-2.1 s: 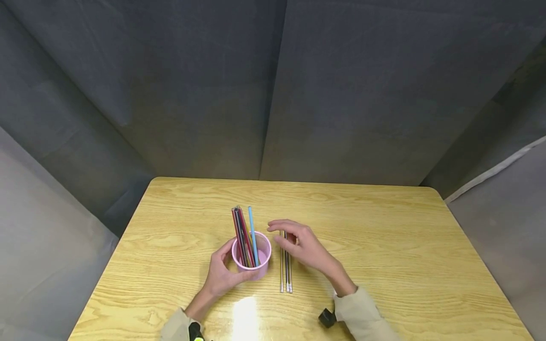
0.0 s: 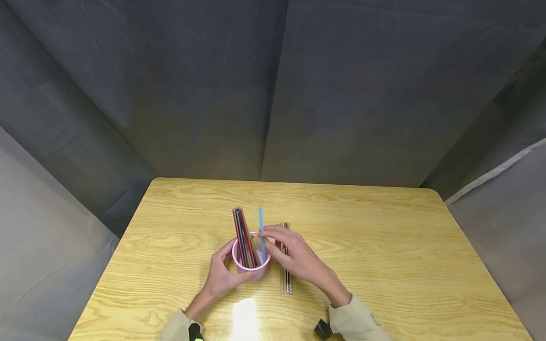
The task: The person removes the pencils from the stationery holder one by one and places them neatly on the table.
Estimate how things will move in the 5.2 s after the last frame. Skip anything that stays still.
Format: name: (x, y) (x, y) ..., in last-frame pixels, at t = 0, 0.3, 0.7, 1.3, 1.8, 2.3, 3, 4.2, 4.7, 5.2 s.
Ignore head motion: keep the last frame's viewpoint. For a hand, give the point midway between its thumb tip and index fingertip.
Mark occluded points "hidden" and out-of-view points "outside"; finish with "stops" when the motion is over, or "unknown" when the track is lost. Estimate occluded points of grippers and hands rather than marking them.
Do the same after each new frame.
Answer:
light blue pencil: (262, 237) (264, 238) (267, 237) (270, 233) (273, 232) (277, 229) (286, 225) (300, 241) (298, 251) (296, 256)
right hand: (270, 239) (270, 240) (273, 239) (278, 234) (282, 232) (287, 229) (296, 224) (304, 232) (303, 240) (301, 242)

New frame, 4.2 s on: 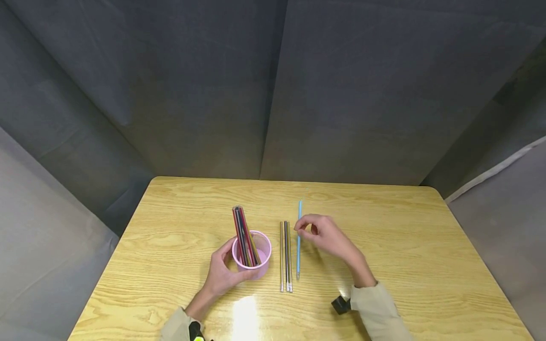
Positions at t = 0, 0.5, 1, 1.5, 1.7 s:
light blue pencil: (299, 240) (298, 250) (296, 254) stops

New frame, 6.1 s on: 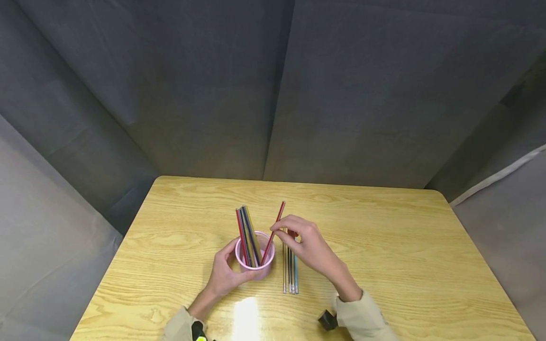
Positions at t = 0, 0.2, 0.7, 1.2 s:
red pencil: (273, 233) (276, 230) (282, 224) (290, 220)
right hand: (281, 232) (283, 229) (291, 221) (300, 215)

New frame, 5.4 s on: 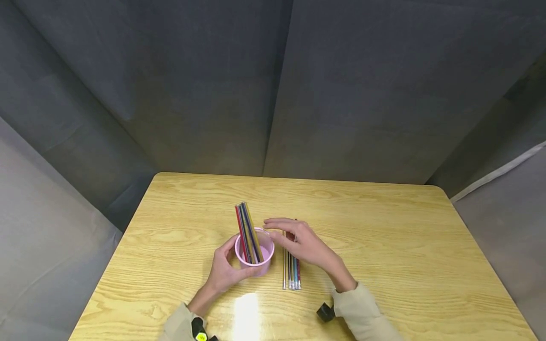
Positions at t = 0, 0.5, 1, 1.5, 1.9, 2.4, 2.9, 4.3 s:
yellow pencil: (253, 232) (253, 232) (253, 232) (256, 232) (262, 231) (268, 230) (272, 228) (295, 215)
right hand: (275, 229) (263, 238) (259, 241) (262, 236) (268, 232) (275, 230) (278, 227) (304, 208)

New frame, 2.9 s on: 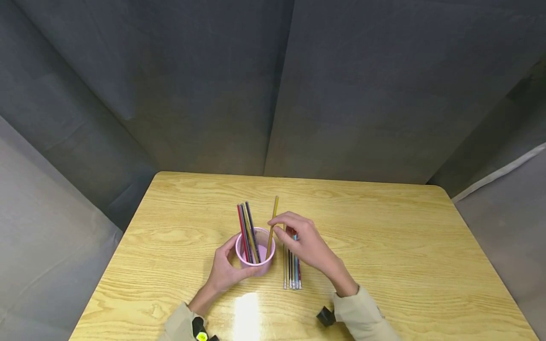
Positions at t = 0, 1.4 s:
yellow pencil: (272, 227) (296, 215)
right hand: (279, 226) (305, 208)

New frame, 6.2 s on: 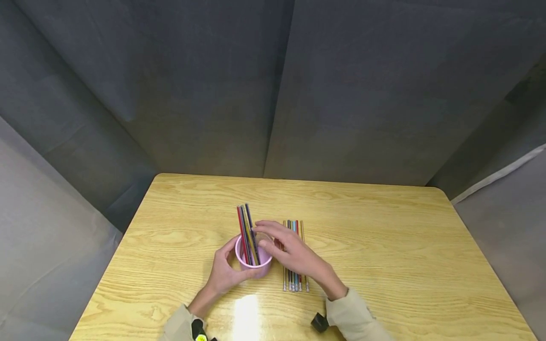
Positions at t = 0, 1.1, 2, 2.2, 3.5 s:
dark navy pencil: (253, 234) (260, 231) (265, 230) (266, 229) (289, 216)
right hand: (264, 235) (268, 232) (272, 231) (272, 230) (299, 213)

